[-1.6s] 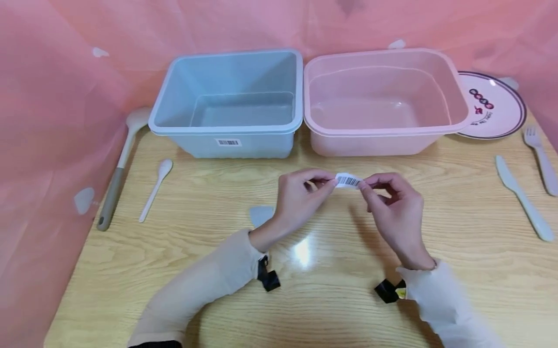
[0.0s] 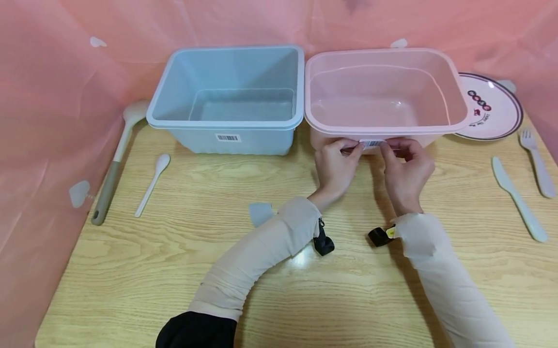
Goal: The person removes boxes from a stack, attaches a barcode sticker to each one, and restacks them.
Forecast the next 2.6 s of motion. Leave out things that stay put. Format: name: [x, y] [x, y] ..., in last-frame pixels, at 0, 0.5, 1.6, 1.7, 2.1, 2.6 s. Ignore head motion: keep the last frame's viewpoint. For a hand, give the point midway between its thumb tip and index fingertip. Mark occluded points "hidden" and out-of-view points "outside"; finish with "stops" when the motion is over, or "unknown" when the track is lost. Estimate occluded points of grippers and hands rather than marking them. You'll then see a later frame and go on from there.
left hand: [371, 142] [369, 140] [375, 152] [373, 154] [372, 153] [371, 159]

